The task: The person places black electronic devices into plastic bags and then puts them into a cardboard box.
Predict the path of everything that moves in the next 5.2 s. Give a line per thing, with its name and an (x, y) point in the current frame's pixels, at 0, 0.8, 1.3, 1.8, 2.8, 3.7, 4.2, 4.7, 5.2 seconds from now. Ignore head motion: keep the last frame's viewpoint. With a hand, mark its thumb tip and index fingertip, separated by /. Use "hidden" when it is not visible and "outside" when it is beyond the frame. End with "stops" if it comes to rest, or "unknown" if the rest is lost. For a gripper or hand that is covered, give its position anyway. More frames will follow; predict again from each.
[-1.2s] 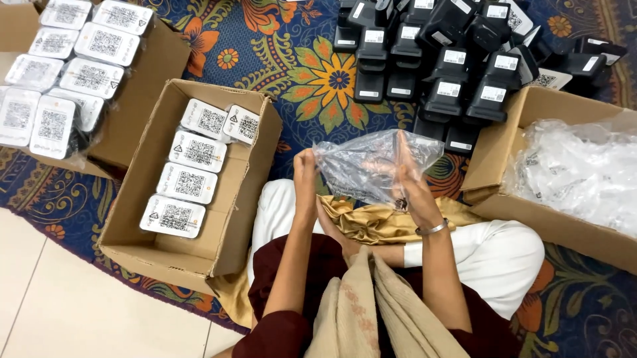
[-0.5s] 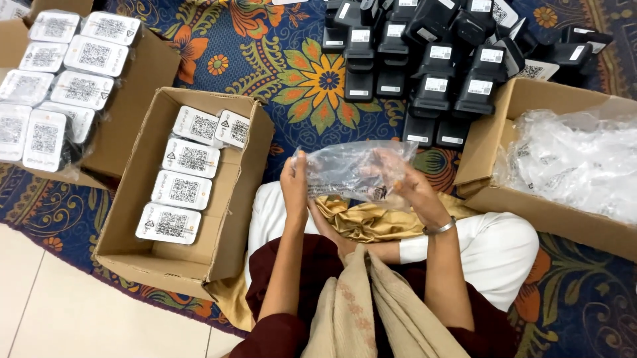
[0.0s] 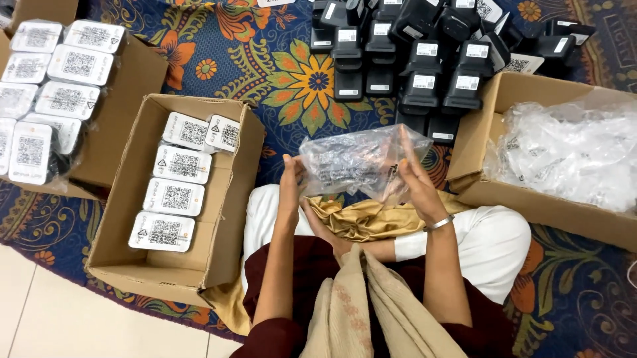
clear plastic bag: (360, 163) (367, 161) (385, 178) (379, 189) (383, 178) (356, 167) (350, 163) (335, 164) (352, 157)
black device with white QR code face: (420, 92) (420, 92) (420, 92) (420, 92) (420, 92) (411, 101) (395, 191) (379, 189) (431, 150)
left hand: (284, 157)/(309, 158) (301, 162)/(306, 167) (319, 158)/(322, 164) (342, 149)/(340, 152) (368, 185)/(380, 178) (338, 172)/(335, 148) (332, 169)/(336, 157) (323, 172)/(318, 151) (325, 164)/(332, 131)
right hand: (400, 162)/(402, 132) (455, 160)/(417, 150) (400, 196)/(383, 152) (367, 197)/(356, 174) (387, 182)/(392, 156) (393, 119)/(430, 66) (377, 198)/(386, 165) (374, 200)/(381, 186) (453, 156)/(454, 143)

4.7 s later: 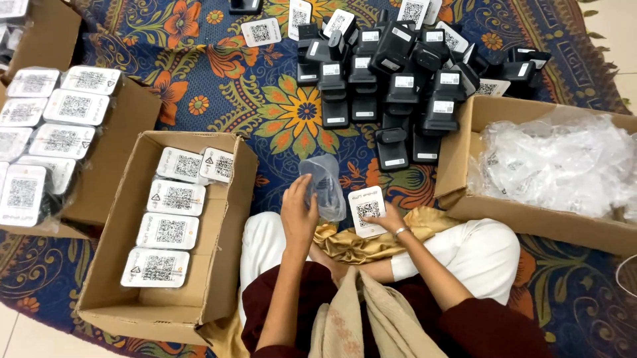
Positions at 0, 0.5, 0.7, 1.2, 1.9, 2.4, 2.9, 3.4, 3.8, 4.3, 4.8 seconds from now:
clear plastic bag: (324, 187) (340, 180) (364, 185) (364, 184) (362, 189) (351, 182) (351, 190) (341, 191) stops
black device with white QR code face: (368, 211) (413, 171) (411, 182) (379, 216) (379, 213) (362, 195) (345, 192) (339, 201) (343, 210) stops
left hand: (314, 195)/(308, 176) (315, 188)/(321, 157) (335, 191)/(347, 158) (338, 202)/(359, 167) (342, 211)/(361, 181) (358, 211)/(377, 175) (380, 227)/(404, 189) (345, 202)/(339, 176) (326, 187)/(340, 179) (302, 154)/(306, 141) (326, 178)/(332, 168)
right hand: (364, 221)/(370, 208) (432, 176)/(432, 164) (439, 178)/(426, 169) (385, 204)/(383, 200) (385, 202)/(387, 194) (378, 207)/(377, 196) (360, 192)/(368, 181) (334, 193)/(327, 187) (373, 193)/(359, 193) (387, 166)/(392, 160) (362, 190)/(357, 186)

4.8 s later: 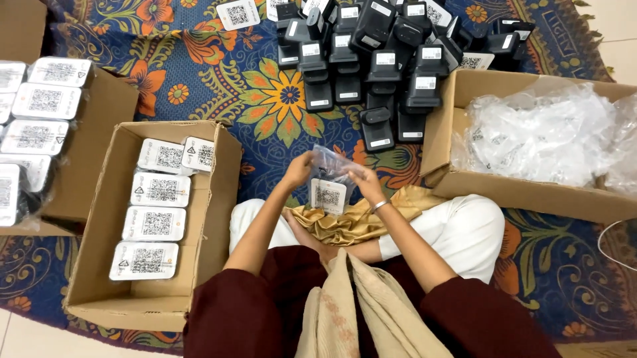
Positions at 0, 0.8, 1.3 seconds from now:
clear plastic bag: (330, 179) (337, 191) (344, 183)
black device with white QR code face: (327, 195) (336, 198) (343, 186)
left hand: (311, 164)/(318, 153) (341, 175)/(342, 160) (345, 174)/(334, 163)
right hand: (348, 173)/(343, 170) (341, 174)/(338, 168) (374, 174)/(380, 174)

